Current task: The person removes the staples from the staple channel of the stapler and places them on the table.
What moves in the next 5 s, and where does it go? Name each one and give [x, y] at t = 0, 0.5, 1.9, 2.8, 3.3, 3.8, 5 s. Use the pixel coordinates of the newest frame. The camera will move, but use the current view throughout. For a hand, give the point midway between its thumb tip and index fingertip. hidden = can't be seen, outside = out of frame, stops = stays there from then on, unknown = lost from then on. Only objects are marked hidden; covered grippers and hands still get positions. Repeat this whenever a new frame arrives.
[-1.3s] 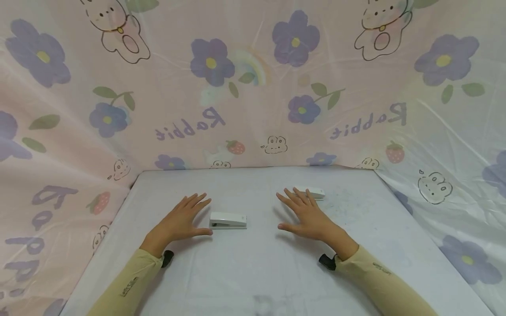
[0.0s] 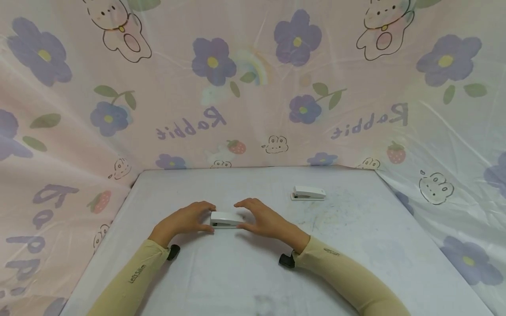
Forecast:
white stapler: [229, 220] [227, 219] [225, 219] [229, 219] [233, 221] [236, 221] [241, 221]
right hand: [238, 218] [228, 220] [220, 222] [233, 213] [247, 213] [256, 213] [266, 220]

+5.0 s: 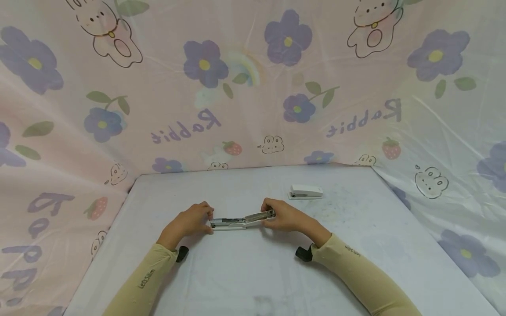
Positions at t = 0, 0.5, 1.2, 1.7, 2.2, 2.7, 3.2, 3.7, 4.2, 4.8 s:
silver strip of staples: [217, 220] [217, 220] [217, 220] [217, 220] [217, 220] [217, 220] [217, 219] [216, 220] [219, 218] [224, 229]
right hand: [263, 220] [245, 216] [226, 224] [225, 226] [224, 227] [221, 222] [220, 221] [219, 222] [224, 219] [229, 231]

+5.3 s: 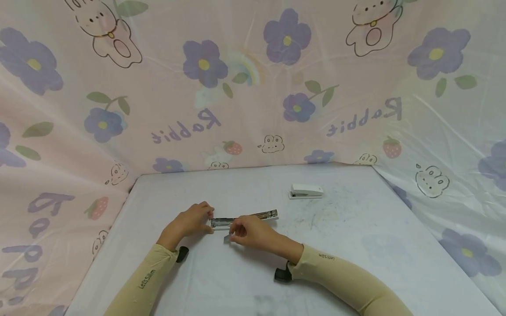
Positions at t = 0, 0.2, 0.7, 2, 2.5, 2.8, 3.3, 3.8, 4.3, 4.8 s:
white stapler: [237, 220] [238, 220] [239, 220] [266, 216] stops
left hand: [214, 230] [214, 229] [214, 229] [215, 229] [232, 209] [246, 202] [270, 193] [290, 193] stops
right hand: [232, 239] [233, 242] [238, 243] [253, 230] [282, 211] [294, 201] [306, 188] [300, 187] stops

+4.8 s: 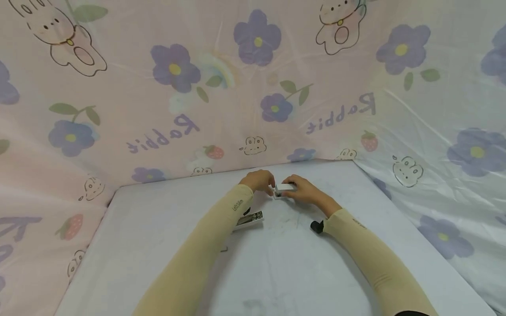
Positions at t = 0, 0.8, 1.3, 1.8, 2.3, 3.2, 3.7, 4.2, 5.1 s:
white stapler: [287, 190] [287, 189] [288, 188] [288, 188] [289, 187] [293, 188] [296, 188] stops

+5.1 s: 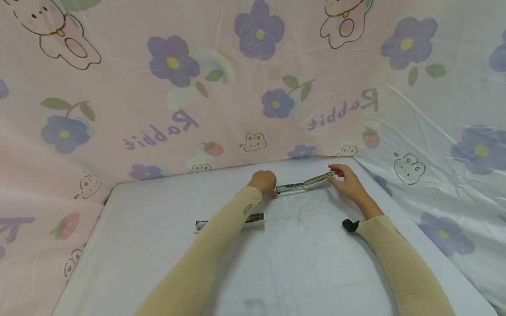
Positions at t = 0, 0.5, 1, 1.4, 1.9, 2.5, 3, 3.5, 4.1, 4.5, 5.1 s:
silver strip of staples: [281, 188] [281, 188] [281, 188] [281, 188] [281, 188] [282, 187] [282, 187] [282, 186] [287, 192] [287, 202] [288, 206]
right hand: [331, 172] [313, 174] [297, 186] [292, 190] [290, 191] [289, 189] [288, 187] [289, 186] [294, 192] [295, 202] [296, 207]

